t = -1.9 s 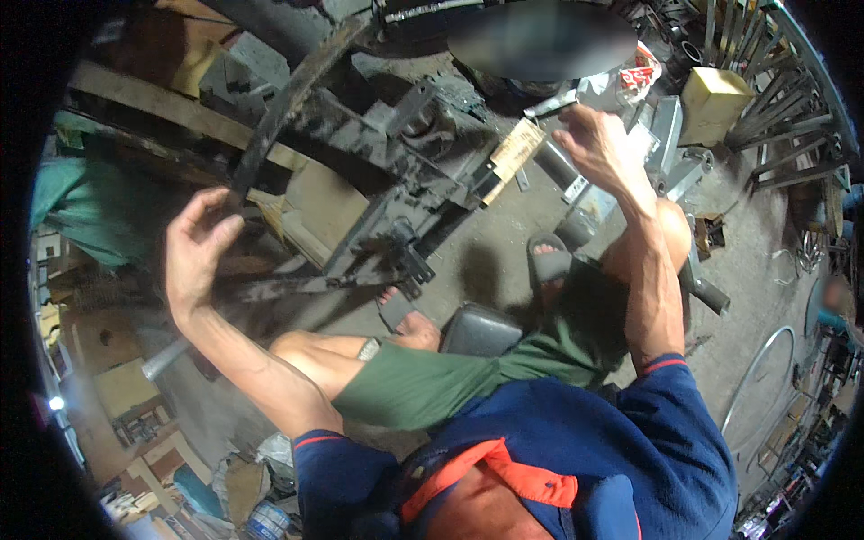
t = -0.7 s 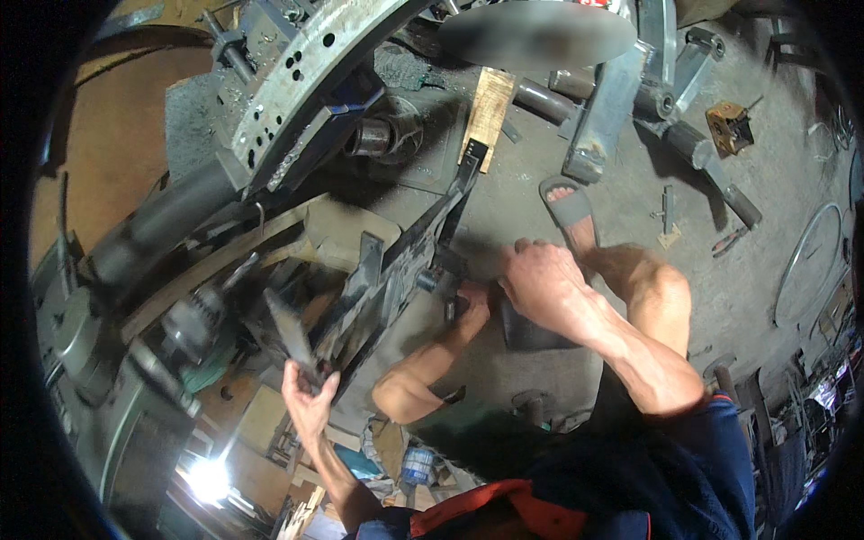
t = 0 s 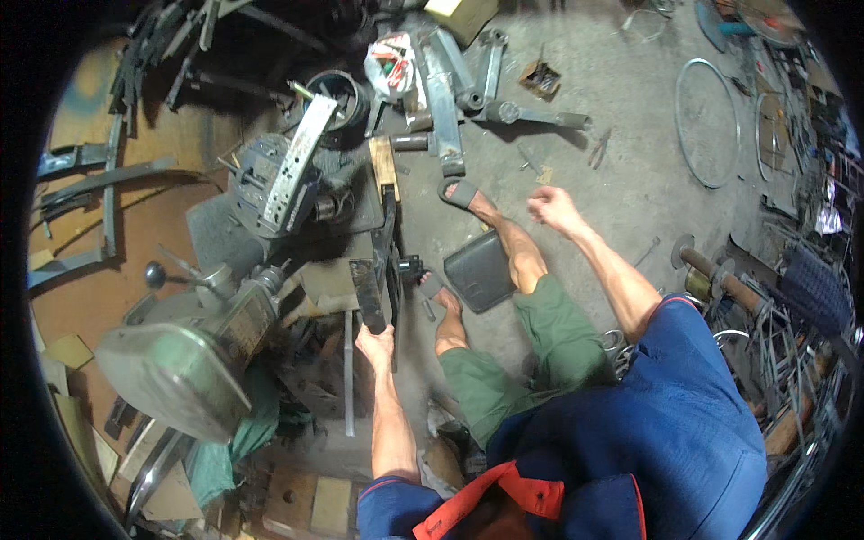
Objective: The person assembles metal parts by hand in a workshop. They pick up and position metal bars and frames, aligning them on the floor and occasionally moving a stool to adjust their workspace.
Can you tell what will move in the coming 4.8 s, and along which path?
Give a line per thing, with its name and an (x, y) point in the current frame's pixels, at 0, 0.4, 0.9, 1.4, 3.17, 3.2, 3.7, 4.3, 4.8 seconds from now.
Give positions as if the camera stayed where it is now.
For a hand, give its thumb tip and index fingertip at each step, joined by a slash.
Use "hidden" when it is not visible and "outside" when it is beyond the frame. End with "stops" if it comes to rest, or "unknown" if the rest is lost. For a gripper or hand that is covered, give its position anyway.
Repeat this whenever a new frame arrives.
black welded metal frame: (381, 277) (386, 267) (356, 306) (426, 226) (747, 81) (749, 84) (780, 100) (803, 110) (815, 122)
left hand: (388, 325)/(377, 323) (373, 317)/(362, 311) (359, 334)/(338, 326) (460, 252)/(435, 242) (750, 94)/(745, 82) (753, 95)/(748, 83) (784, 106)/(778, 95) (806, 108)/(804, 102) (820, 122)/(819, 116)
right hand: (532, 205)/(532, 205) (642, 371)/(638, 374) (585, 420)/(580, 425) (626, 373)/(623, 374) (760, 261)/(759, 261) (765, 258)/(765, 258) (802, 231)/(800, 230) (804, 221)/(803, 221) (810, 227)/(808, 227)

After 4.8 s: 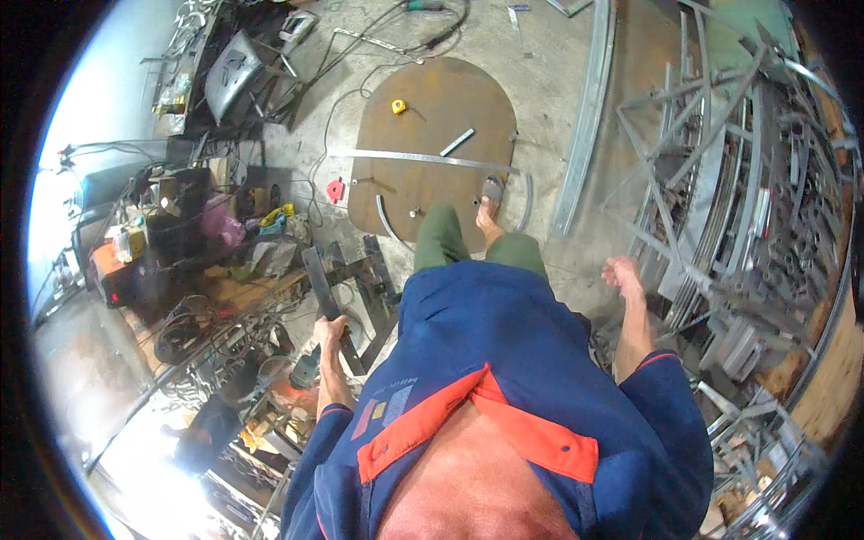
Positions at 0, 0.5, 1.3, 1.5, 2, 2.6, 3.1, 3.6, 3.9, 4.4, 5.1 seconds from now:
black welded metal frame: (354, 286) (366, 202) (374, 63) (375, 56) (392, 61) outside outside outside outside outside outside
left hand: (346, 318)/(339, 320) (365, 238)/(358, 241) (386, 88)/(380, 96) (387, 78)/(382, 84) (393, 69)/(388, 82) outside/(382, 4) outside outside outside outside outside
right hand: (609, 261)/(608, 264) (616, 163)/(615, 168) (626, 23)/(630, 31) outside outside outside outside unknown

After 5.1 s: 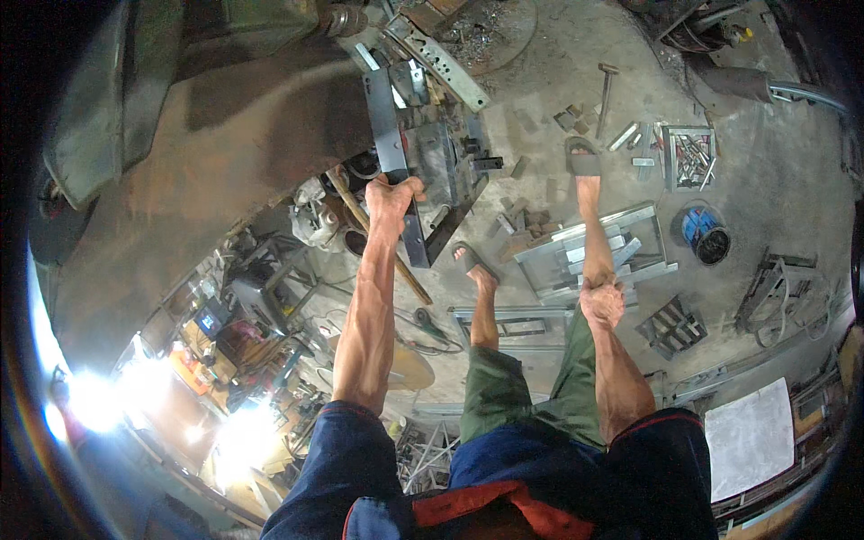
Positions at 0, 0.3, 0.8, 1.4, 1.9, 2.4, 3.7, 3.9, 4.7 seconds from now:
black welded metal frame: (425, 162) (420, 154) (428, 157) (427, 169) (427, 175) (414, 164) (389, 137) (392, 129) (396, 139)
left hand: (417, 183)/(409, 179) (404, 168)/(399, 164) (403, 159)/(396, 152) (394, 182)/(390, 182) (395, 203)/(387, 201) (392, 198)/(385, 196) (359, 167)/(356, 156) (367, 168)/(363, 157) (390, 168)/(377, 152)
right hand: (586, 282)/(613, 278) (589, 285)/(612, 283) (589, 290)/(610, 288) (589, 293)/(609, 288) (589, 291)/(611, 287) (591, 287)/(612, 284) (593, 288)/(613, 286) (593, 288)/(613, 286) (596, 268)/(614, 268)

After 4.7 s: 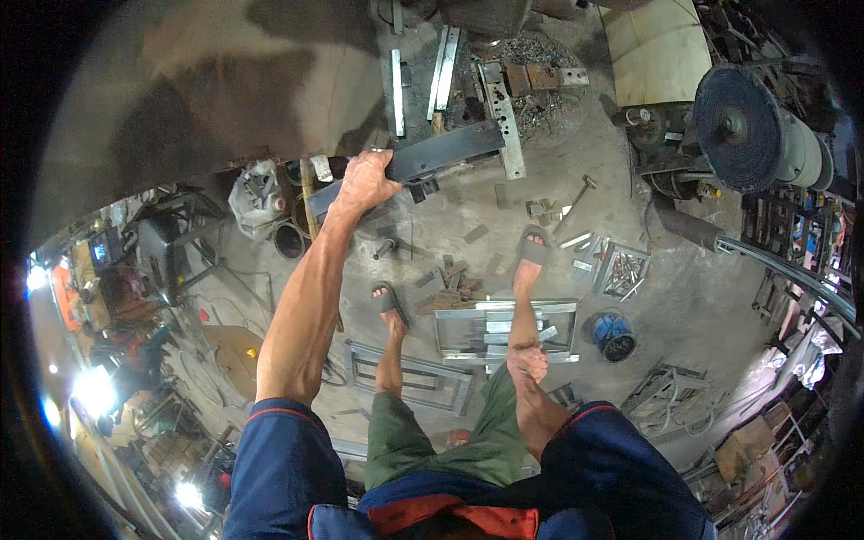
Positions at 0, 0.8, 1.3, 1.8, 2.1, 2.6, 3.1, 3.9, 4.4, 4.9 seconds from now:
black welded metal frame: (416, 162) (418, 177) (419, 176) (415, 183) (416, 183) (414, 183) (418, 180) stops
left hand: (396, 186)/(390, 165) (401, 196)/(396, 181) (403, 198)/(397, 183) (406, 201)/(399, 187) (405, 200)/(405, 183) (411, 198)/(408, 182) (410, 193)/(406, 179) (405, 196)/(399, 178) stops

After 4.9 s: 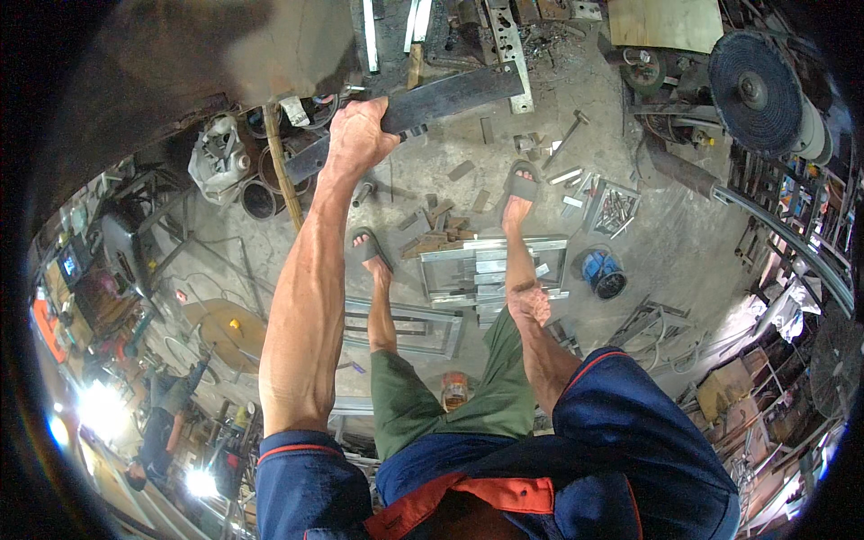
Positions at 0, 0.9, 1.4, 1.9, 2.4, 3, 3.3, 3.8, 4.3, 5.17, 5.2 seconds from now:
black welded metal frame: (409, 108) (411, 112) (410, 117) (409, 128) (409, 146) (418, 155) (419, 153) (417, 146) (423, 146) stops
left hand: (390, 135)/(381, 119) (391, 141)/(385, 123) (394, 148)/(388, 134) (403, 163)/(394, 147) (418, 198)/(411, 182) (424, 215)/(417, 198) (421, 213)/(416, 197) (416, 201)/(411, 186) (413, 200)/(408, 186) stops

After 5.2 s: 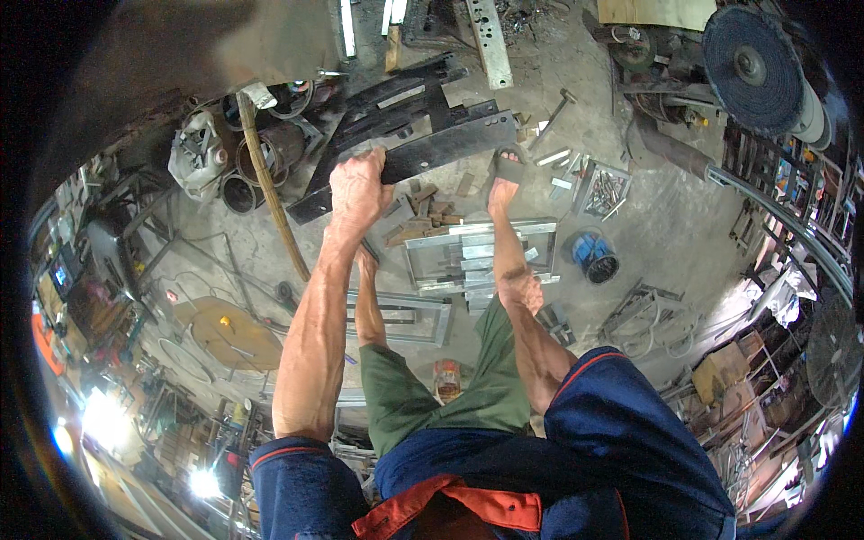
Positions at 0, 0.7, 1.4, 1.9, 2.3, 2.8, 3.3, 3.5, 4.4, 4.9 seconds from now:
black welded metal frame: (398, 128) (403, 133) (425, 164) (428, 191) (402, 199) (397, 207) (384, 214) stops
left hand: (385, 179)/(377, 168) (393, 190)/(386, 175) (404, 230)/(391, 220) (397, 263)/(383, 258) (367, 276)/(349, 275) (348, 292)/(332, 287) (346, 287)/(331, 284) (348, 287)/(332, 286) (355, 296)/(343, 288) (357, 294)/(342, 288)

